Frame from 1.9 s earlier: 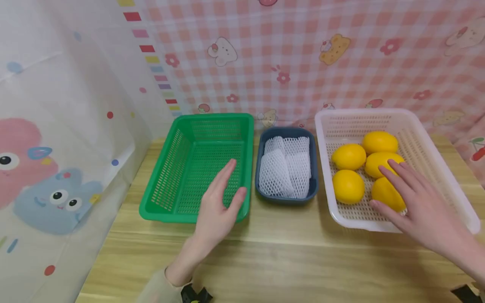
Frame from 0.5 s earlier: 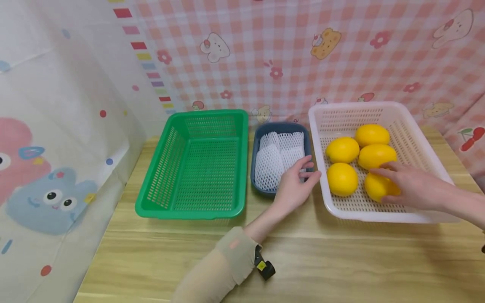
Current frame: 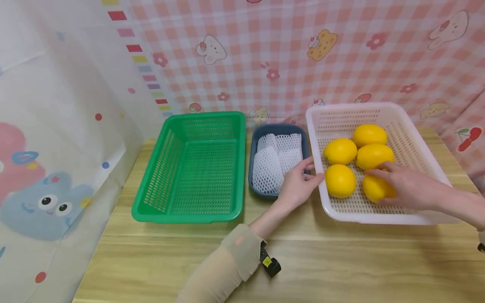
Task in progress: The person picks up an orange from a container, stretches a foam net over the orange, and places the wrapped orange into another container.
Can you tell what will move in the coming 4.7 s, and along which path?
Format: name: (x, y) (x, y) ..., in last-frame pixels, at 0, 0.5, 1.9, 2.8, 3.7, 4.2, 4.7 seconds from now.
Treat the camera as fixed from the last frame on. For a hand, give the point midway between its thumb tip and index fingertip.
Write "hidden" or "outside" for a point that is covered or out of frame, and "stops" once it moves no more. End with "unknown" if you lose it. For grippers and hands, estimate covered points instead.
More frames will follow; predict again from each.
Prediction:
yellow-orange citrus fruit: (379, 186) (378, 187) (347, 205) (301, 241) (293, 234) stops
left hand: (315, 165) (314, 166) (313, 167) (314, 167) (313, 167) (311, 165) (283, 157)
right hand: (364, 188) (362, 187) (329, 206) (291, 244) (284, 234) (283, 234) (286, 226)

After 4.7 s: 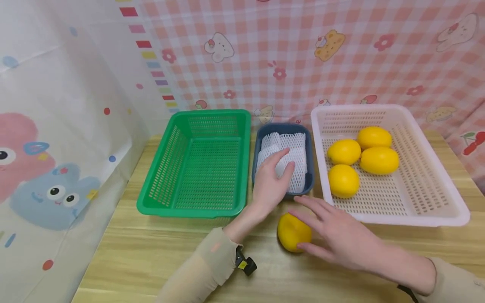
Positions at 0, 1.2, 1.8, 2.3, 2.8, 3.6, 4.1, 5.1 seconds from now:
white foam net sleeve: (267, 157) (267, 157) (274, 169) (276, 165) (283, 156) (293, 170) (290, 205) (305, 224)
left hand: (288, 156) (257, 167) (257, 169) (257, 170) (263, 165) (271, 169) (285, 190) (291, 192)
right hand: (289, 224) (278, 163) (280, 161) (283, 160) (290, 154) (304, 169) (298, 190) (295, 191)

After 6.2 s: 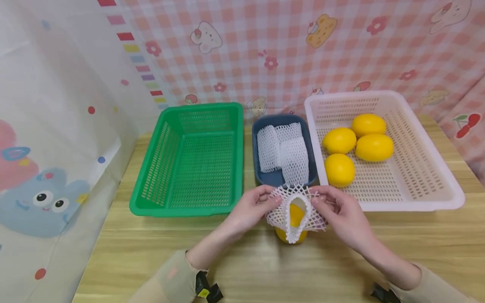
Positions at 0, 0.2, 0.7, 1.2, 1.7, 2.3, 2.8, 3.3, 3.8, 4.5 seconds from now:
yellow-orange citrus fruit: (292, 225) (292, 225) (292, 225) (292, 225) (292, 225) (292, 225) (288, 225) (285, 222) (289, 215) (290, 185)
white foam net sleeve: (296, 211) (294, 214) (295, 218) (294, 219) (292, 218) (293, 224) (287, 226) (285, 222) (289, 208) (285, 167)
left hand: (278, 196) (278, 200) (278, 202) (275, 202) (273, 200) (273, 201) (274, 214) (281, 220) (281, 207) (276, 173)
right hand: (305, 194) (306, 198) (309, 203) (306, 210) (306, 210) (304, 215) (301, 213) (292, 217) (294, 216) (291, 186)

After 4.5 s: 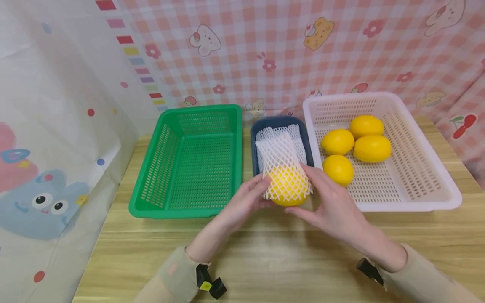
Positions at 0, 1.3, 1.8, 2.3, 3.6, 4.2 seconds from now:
yellow-orange citrus fruit: (288, 185) (287, 177) (286, 168) (283, 167) (279, 159) (275, 161)
white foam net sleeve: (283, 167) (282, 162) (283, 156) (280, 156) (279, 155) (275, 158)
left hand: (274, 174) (275, 165) (273, 162) (268, 152) (270, 158) (267, 155)
right hand: (289, 187) (286, 178) (286, 171) (285, 169) (286, 168) (281, 169)

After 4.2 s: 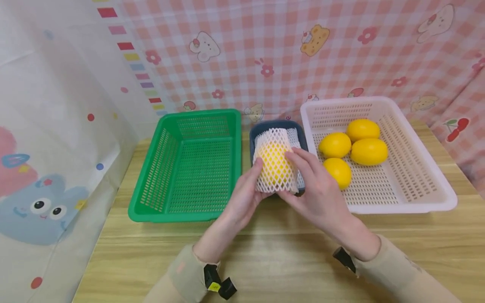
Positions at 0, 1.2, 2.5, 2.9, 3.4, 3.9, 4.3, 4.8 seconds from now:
yellow-orange citrus fruit: (274, 164) (226, 158) (177, 137) (191, 139) (208, 138) (216, 140) (219, 143) (220, 145)
white foam net sleeve: (274, 161) (226, 157) (179, 138) (194, 141) (211, 141) (217, 142) (220, 144) (221, 146)
left hand: (266, 158) (221, 156) (179, 135) (191, 136) (209, 135) (217, 138) stops
right hand: (280, 171) (253, 155) (233, 170) stops

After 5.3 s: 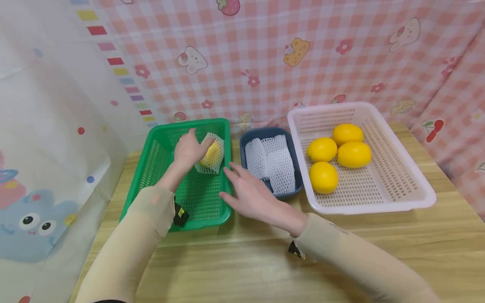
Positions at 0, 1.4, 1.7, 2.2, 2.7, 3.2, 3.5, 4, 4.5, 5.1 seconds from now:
yellow-orange citrus fruit: (324, 178) (324, 178) (324, 178) (324, 178) (323, 178) (323, 177) (323, 178) (323, 179) (330, 172) (313, 203)
left hand: (203, 133) (260, 135) (281, 144) (290, 156) (296, 158) (298, 158) (298, 159) (298, 159) (297, 162) (297, 163)
right hand: (222, 179) (302, 161) (311, 164) (315, 174) (313, 178) (311, 179) (311, 180) (312, 180) (318, 174) (302, 205)

